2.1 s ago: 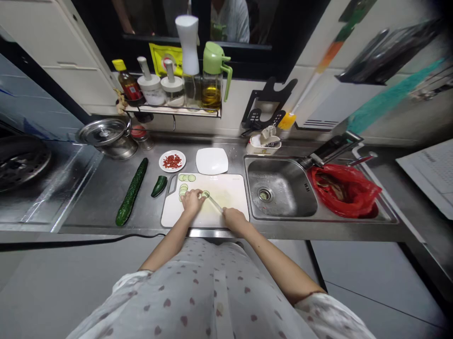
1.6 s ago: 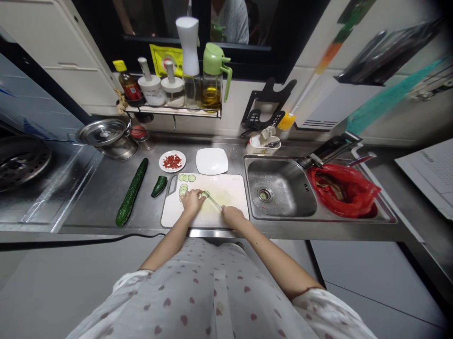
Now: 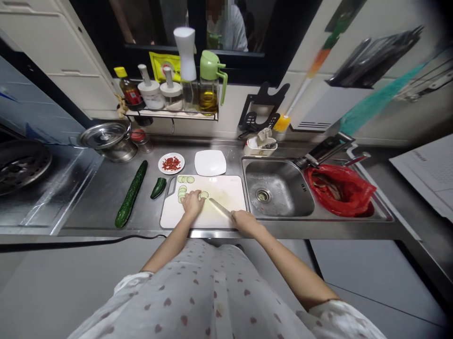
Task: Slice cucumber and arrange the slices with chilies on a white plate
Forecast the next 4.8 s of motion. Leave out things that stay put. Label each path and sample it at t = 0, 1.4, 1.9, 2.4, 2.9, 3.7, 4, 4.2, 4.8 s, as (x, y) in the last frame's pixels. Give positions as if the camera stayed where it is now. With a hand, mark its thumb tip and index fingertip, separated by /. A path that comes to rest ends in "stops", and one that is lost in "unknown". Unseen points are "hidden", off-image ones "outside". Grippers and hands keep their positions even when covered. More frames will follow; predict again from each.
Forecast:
kitchen knife with black handle: (225, 212) (229, 201) (229, 201) (228, 201) (228, 202) (229, 203) (228, 202) (229, 203) (219, 211)
round cucumber slice: (205, 195) (182, 200) stops
round cucumber slice: (190, 180) (190, 180) (190, 180) (190, 180) (191, 179) (201, 196) stops
left hand: (203, 197)/(201, 192) (179, 201)/(179, 199) (185, 199)/(182, 194) (185, 198)/(180, 192) (191, 180)/(188, 175) (202, 192)/(203, 193) (205, 191)/(208, 193) (200, 193)/(202, 192) (203, 198)/(202, 194)

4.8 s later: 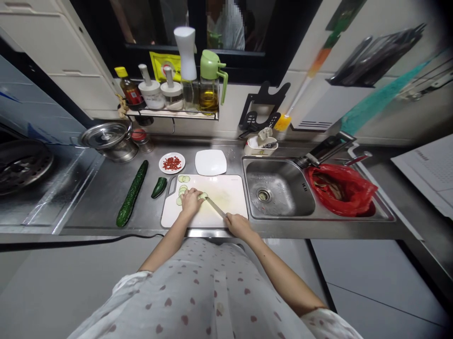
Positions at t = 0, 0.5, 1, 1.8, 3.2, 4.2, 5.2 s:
kitchen knife with black handle: (219, 210) (219, 211) (217, 207) (216, 205) (227, 204) (228, 199) (228, 200)
round cucumber slice: (204, 196) (204, 196) (204, 196) (204, 196) (204, 197) (180, 204) (178, 205)
left hand: (203, 197)/(203, 194) (202, 198)/(201, 194) (202, 198)/(201, 195) (202, 198)/(201, 195) (203, 198)/(202, 194) (176, 204)/(176, 203) (185, 180)/(185, 179)
right hand: (226, 218)/(227, 220) (226, 219)/(225, 219) (226, 216)/(223, 216) (224, 212)/(221, 211) (233, 211)/(234, 212) (231, 207)/(233, 209) (231, 207)/(233, 209)

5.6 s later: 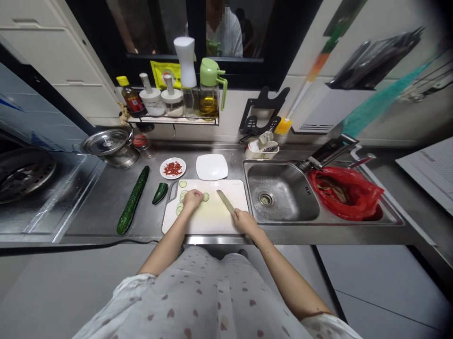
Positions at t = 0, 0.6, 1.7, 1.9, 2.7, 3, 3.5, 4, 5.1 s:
kitchen knife with black handle: (229, 206) (223, 214) (220, 212) (219, 212) (219, 210) (219, 209) (220, 208) (230, 220) (230, 203)
round cucumber slice: (205, 197) (206, 201) (206, 201) (206, 201) (206, 201) (205, 200) (206, 200) (206, 201) (186, 212)
left hand: (203, 197)/(202, 196) (200, 199)/(201, 197) (201, 198)/(200, 197) (201, 198)/(200, 197) (202, 198)/(200, 196) (202, 198)/(200, 196) (201, 198)/(200, 196) (202, 198)/(202, 198) (185, 210)/(184, 209)
right hand: (233, 213)/(235, 214) (229, 220)/(231, 222) (227, 219)/(226, 219) (227, 218)/(226, 218) (228, 217)/(225, 217) (229, 215)/(224, 214) (231, 214)/(227, 214) (239, 226)/(238, 227) (233, 211)/(234, 212)

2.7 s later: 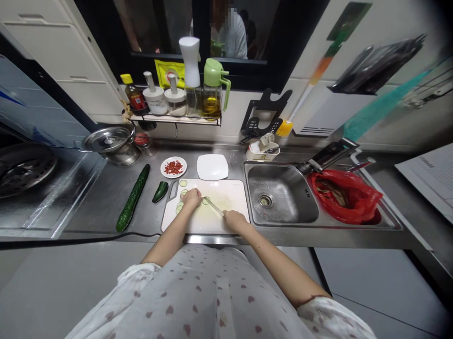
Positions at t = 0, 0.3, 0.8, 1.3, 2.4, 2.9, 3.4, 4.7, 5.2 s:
kitchen knife with black handle: (219, 210) (219, 209) (220, 208) (230, 220) (230, 203) (229, 203) (228, 204) (228, 204) (220, 214)
round cucumber slice: (206, 201) (206, 200) (206, 200) (206, 200) (186, 211) (180, 213) (181, 214) hidden hidden
round cucumber slice: (183, 183) (183, 183) (183, 183) (183, 183) (183, 183) (183, 183) (183, 183) (206, 201) (204, 202)
left hand: (202, 198)/(200, 196) (202, 197)/(200, 196) (202, 197)/(200, 196) (202, 198)/(202, 197) (185, 209)/(185, 208) (176, 211)/(177, 208) (184, 188)/(180, 181) (207, 197)/(211, 199) (200, 198)/(200, 200)
right hand: (228, 217)/(224, 217) (229, 215)/(224, 214) (231, 214)/(227, 214) (239, 226)/(238, 227) (233, 211)/(234, 212) (233, 212)/(234, 213) (232, 211)/(233, 214) (232, 212)/(233, 214) (227, 222)/(228, 223)

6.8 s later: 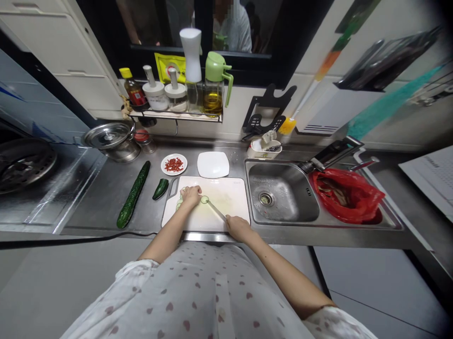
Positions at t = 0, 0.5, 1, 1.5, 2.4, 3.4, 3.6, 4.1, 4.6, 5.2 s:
kitchen knife with black handle: (221, 213) (217, 211) (217, 210) (216, 209) (217, 210) (233, 212) (242, 206) (242, 202) stops
round cucumber slice: (205, 200) (205, 199) (204, 199) (204, 199) (204, 199) (205, 199) (205, 199) (201, 201) (178, 215) hidden
left hand: (200, 195)/(200, 193) (201, 196)/(200, 194) (200, 195)/(200, 194) (200, 195)/(200, 194) (200, 196)/(200, 194) (202, 199)/(203, 196) (201, 199)/(203, 197) (199, 200)/(199, 197) (176, 213)/(176, 210) (192, 194)/(191, 188)
right hand: (228, 222)/(227, 222) (226, 218)/(224, 218) (226, 218)/(223, 217) (226, 216)/(222, 215) (228, 216)/(224, 215) (234, 216)/(237, 216) (241, 207)/(243, 208) (242, 205)/(249, 203) (242, 204)/(248, 203) (237, 191)/(242, 188)

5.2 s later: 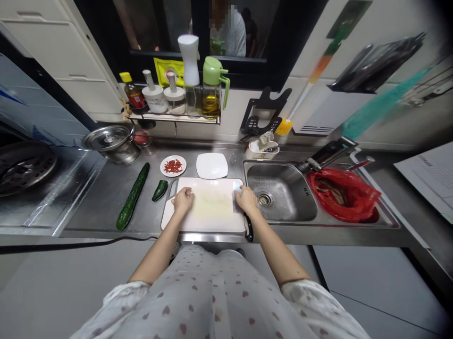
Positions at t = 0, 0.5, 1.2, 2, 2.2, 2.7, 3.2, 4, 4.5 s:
white square plate: (212, 166) (212, 165) (212, 165) (211, 185) (211, 191) (211, 196) stops
left hand: (191, 194)/(190, 189) (204, 181)/(199, 176) (204, 176)/(202, 176) (198, 199)/(193, 197) (199, 205)/(193, 203) (199, 210)/(193, 209) (198, 212)/(192, 210) (190, 214)/(184, 212) (178, 217)/(173, 216)
right hand: (236, 191)/(240, 188) (224, 173)/(227, 173) (223, 175)/(224, 173) (224, 199)/(230, 197) (224, 205)/(230, 203) (224, 211)/(230, 208) (223, 212)/(230, 210) (224, 212)/(230, 211) (230, 212)/(235, 210)

